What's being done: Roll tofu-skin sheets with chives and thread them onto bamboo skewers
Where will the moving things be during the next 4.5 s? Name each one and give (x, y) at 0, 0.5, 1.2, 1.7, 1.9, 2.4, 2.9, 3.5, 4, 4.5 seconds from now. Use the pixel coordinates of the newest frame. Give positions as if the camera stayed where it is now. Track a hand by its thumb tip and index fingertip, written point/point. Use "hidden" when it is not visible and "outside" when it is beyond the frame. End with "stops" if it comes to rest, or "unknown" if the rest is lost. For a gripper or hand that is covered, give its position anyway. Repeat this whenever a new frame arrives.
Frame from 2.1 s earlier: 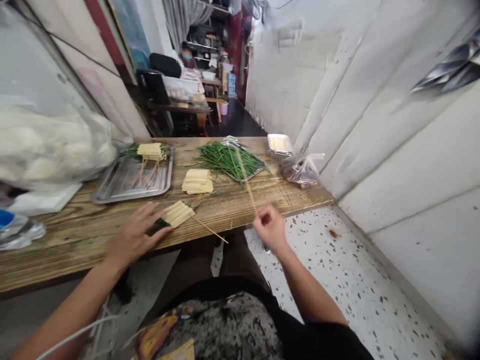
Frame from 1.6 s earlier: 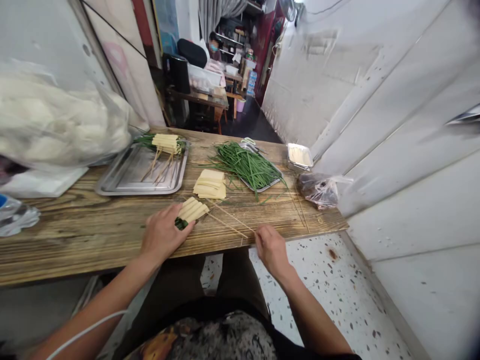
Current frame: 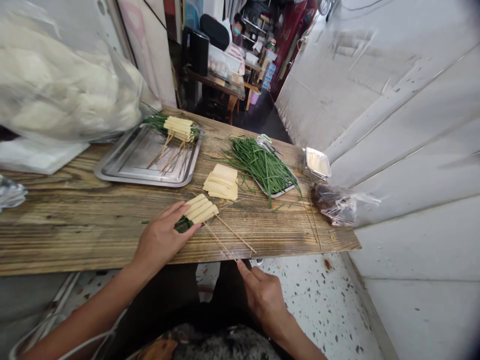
bamboo skewer: (220, 242) (220, 242) (218, 241) (217, 241) (217, 241) (215, 239) (214, 237) (212, 235) (212, 234) (209, 231)
right hand: (249, 277)/(235, 261) (247, 274)/(234, 258) (250, 277)/(237, 262) (248, 276)/(235, 261) (246, 274)/(235, 259) (242, 275)/(229, 255) (236, 270)/(224, 251) (231, 268)/(220, 248) (229, 264)/(219, 244) (227, 258)/(216, 241)

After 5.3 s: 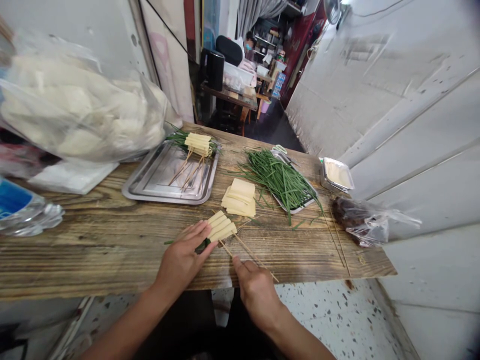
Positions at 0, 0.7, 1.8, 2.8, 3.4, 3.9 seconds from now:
bamboo skewer: (225, 248) (225, 248) (224, 248) (231, 253) (229, 257) (223, 247)
skewered tofu-skin chive rolls: (220, 227) (219, 228) (219, 227) (222, 227) (215, 221) (209, 218)
left hand: (214, 241)/(213, 229) (213, 241)/(212, 229) (213, 242)/(215, 229) (219, 244)/(218, 220) (157, 247)/(157, 223) (169, 246)/(172, 229)
right hand: (242, 277)/(230, 257) (240, 275)/(229, 254) (240, 278)/(228, 256) (245, 268)/(247, 264) (249, 268)/(244, 276) (240, 261)/(232, 256)

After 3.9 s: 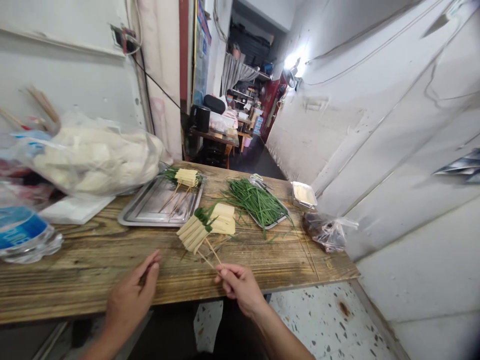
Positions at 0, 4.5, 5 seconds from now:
skewered tofu-skin chive rolls: (193, 234) (187, 170) (187, 170)
right hand: (219, 268)/(213, 268) (264, 208)/(267, 207) (244, 212)/(246, 208)

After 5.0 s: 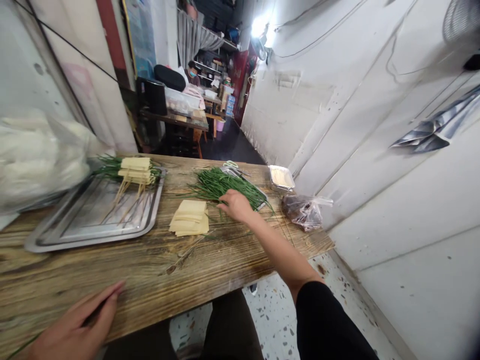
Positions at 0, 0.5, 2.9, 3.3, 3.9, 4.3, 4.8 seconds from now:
tofu-skin sheet: (193, 208) (192, 206) hidden (178, 270) stops
small bunch of chives: hidden hidden hidden (246, 181) (252, 183) (257, 187) (255, 188)
right hand: (218, 205)/(220, 201) (200, 206)/(198, 210) (247, 197)/(247, 197) (250, 191)/(251, 194) (255, 192)/(254, 196) (260, 191)/(260, 195) (260, 196)/(259, 198)

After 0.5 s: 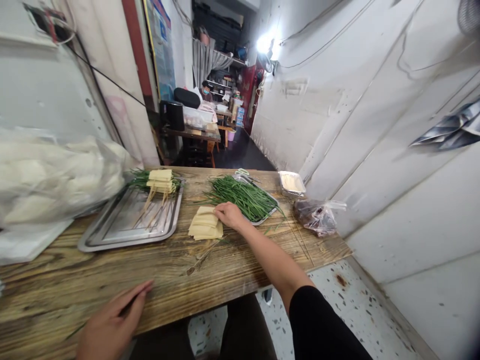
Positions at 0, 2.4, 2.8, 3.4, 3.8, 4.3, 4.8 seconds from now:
tofu-skin sheet: (208, 212) hidden (197, 271) stops
small bunch of chives: hidden hidden (257, 188) (263, 189) (268, 193) (266, 194) (267, 185)
right hand: (215, 211)/(213, 215) (259, 203)/(259, 203) (261, 197)/(262, 200) (266, 197)/(265, 201) (271, 197)/(271, 200) (271, 201)/(270, 204) (270, 193)/(273, 199)

